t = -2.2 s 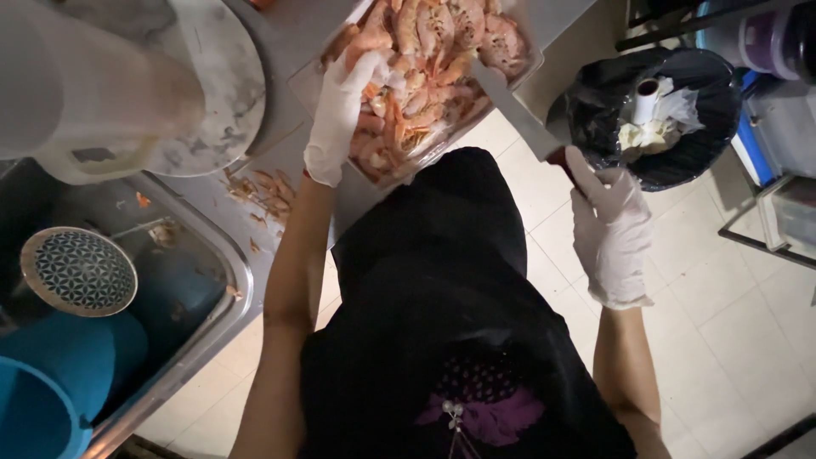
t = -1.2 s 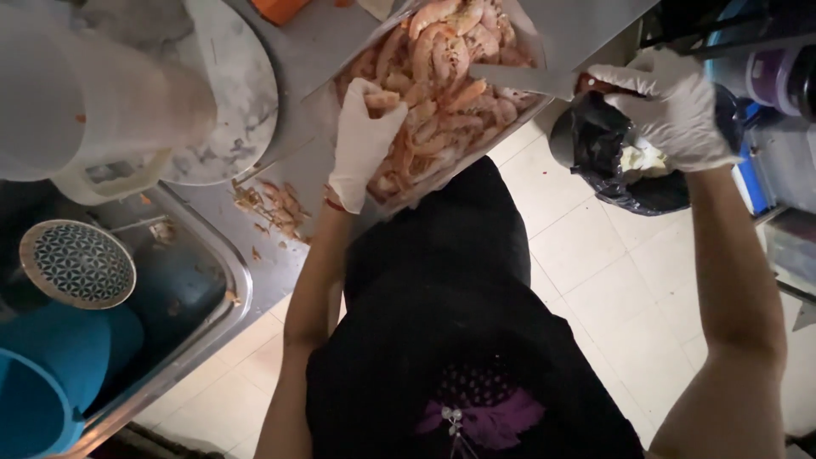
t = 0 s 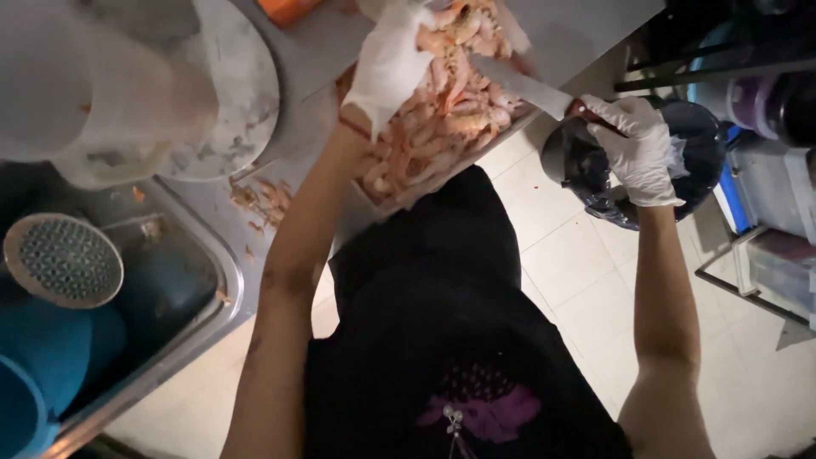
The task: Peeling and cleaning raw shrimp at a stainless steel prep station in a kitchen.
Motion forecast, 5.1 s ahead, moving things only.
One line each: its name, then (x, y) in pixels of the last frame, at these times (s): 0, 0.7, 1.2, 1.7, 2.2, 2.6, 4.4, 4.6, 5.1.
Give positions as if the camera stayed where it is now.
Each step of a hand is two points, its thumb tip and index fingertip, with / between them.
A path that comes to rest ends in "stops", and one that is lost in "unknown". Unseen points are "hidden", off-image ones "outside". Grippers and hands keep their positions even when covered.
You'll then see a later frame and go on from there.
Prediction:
knife with dark red handle: (535, 92) (528, 83) (564, 24) (521, 13) hidden hidden hidden hidden hidden
translucent plastic pitcher: (96, 92) (96, 92) (84, 110) (47, 84) outside outside (87, 416) (140, 366) (161, 326)
blue plastic bucket: (41, 376) (41, 376) (41, 376) (41, 376) (41, 376) (41, 376) (41, 376) (26, 365) hidden
handful of pink shrimp: (431, 38) (426, 57) (81, 88) (109, 77) outside outside (149, 365) (176, 319) (198, 292)
left hand: (427, 54)/(433, 23) (425, 68)/(427, 60) (190, 133)/(171, 134) (123, 133)/(89, 143) outside outside outside outside unknown
right hand: (591, 126)/(590, 105) (570, 126)/(570, 99) (581, 63)/(581, 32) (548, 33)/outside (146, 218)/(155, 203) (53, 378)/(63, 385) (187, 403)/(180, 419) (221, 356)/(222, 378) (234, 315)/(246, 342)

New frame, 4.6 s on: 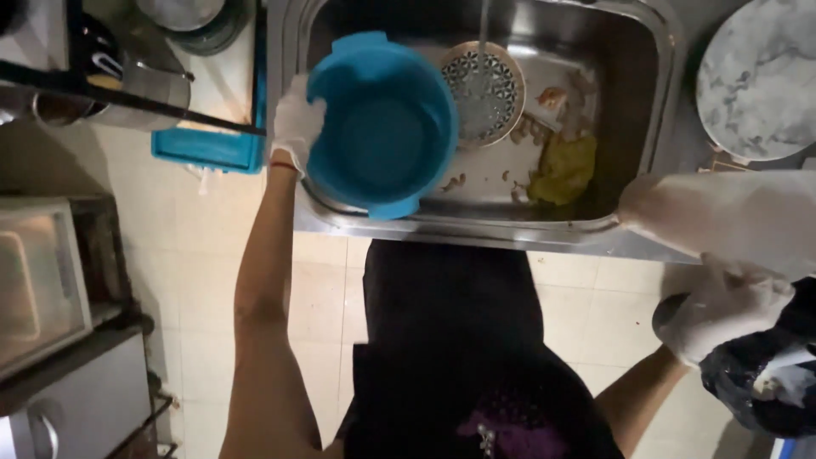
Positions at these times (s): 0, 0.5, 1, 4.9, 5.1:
translucent plastic pitcher: (727, 223) (716, 198) (672, 168) (396, 62) (384, 63)
blue plastic bucket: (380, 128) hidden hidden (303, 223) (303, 223)
handful of pink shrimp: (644, 204) (654, 196) hidden (392, 71) (381, 71)
right hand: (721, 264)/(732, 282) (738, 241)/(759, 271) (711, 178)/(765, 177) (387, 98)/(404, 101) (375, 97)/(385, 101)

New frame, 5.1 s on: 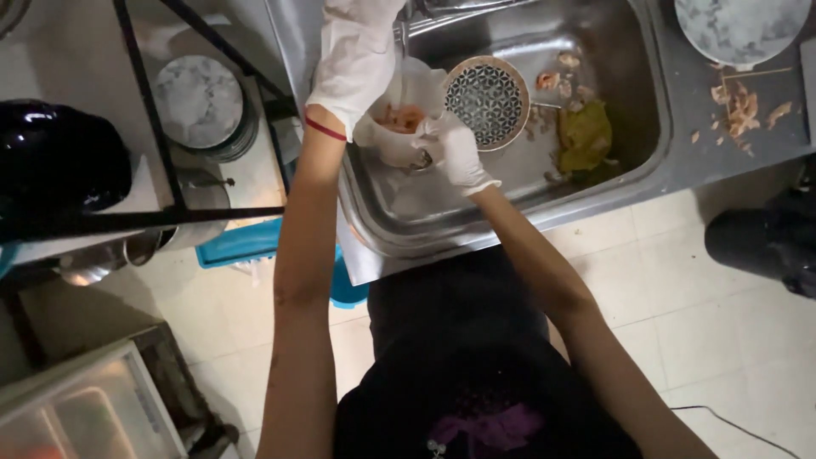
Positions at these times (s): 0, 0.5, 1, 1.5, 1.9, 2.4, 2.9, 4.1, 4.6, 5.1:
left hand: (383, 26)/outside (416, 21)/outside (612, 181)/(639, 175) (742, 176)/(756, 181) outside outside outside outside outside outside
right hand: (414, 141)/(424, 141) (465, 161)/(460, 154) (660, 300)/(657, 283) (802, 286)/(796, 268) outside outside outside outside outside outside

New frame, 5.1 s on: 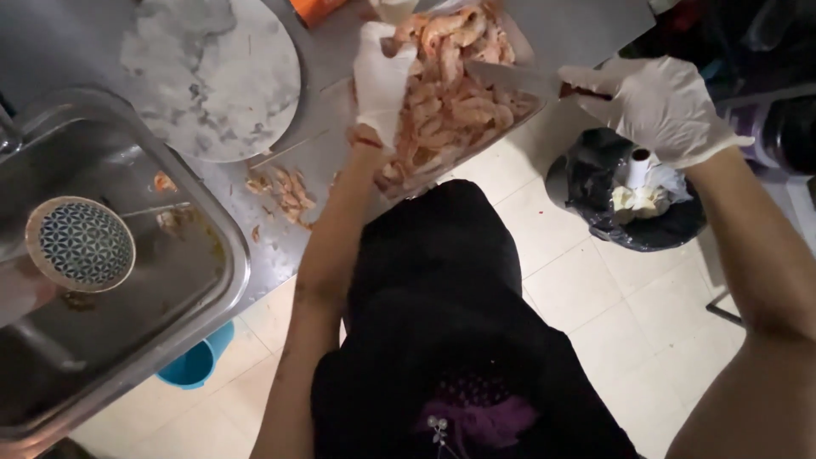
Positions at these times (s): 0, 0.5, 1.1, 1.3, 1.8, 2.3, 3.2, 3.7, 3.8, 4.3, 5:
knife with dark red handle: (533, 82) (523, 86) (520, 89) (517, 89) (547, 100) (445, 152) (440, 145) (454, 143) (455, 137) (449, 144) (492, 117)
small bunch of pink shrimp: hidden hidden hidden hidden hidden hidden hidden hidden hidden (402, 61) (395, 16)
left hand: (409, 50)/(396, 43) (365, 83)/(367, 57) (365, 86)/(372, 61) (361, 86)/(372, 61) (344, 81)/(352, 76) (350, 114)/(352, 104) (409, 173)/(392, 147) (380, 86)/(399, 64) (385, 76)/(404, 64) (394, 84)/(401, 81) (389, 26)/(387, 21)
right hand: (575, 105)/(560, 73) (569, 102)/(556, 78) (557, 106)/(546, 83) (556, 107)/(544, 87) (590, 141)/(574, 109) (463, 210)/(461, 169) (442, 189)/(444, 159) (472, 173)/(464, 153) (476, 173)/(469, 151) (466, 188)/(466, 163) (505, 170)/(525, 127)

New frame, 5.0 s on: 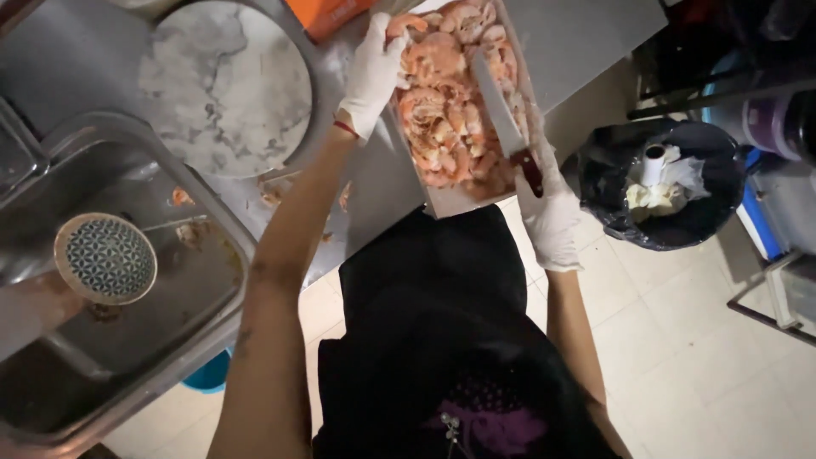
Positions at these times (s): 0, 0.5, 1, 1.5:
knife with dark red handle: (505, 124) (478, 69) stops
small bunch of pink shrimp: (405, 26) (387, 37) (403, 63) (405, 77)
single pink shrimp: hidden hidden (494, 102) (487, 68)
left hand: (399, 37)/(398, 31) (408, 67)/(403, 40) (418, 71)/(403, 57) (417, 81)/(405, 61)
right hand: (520, 178)/(539, 135) (492, 134)/(520, 92) (495, 110)/(484, 100) (474, 92)/(494, 48)

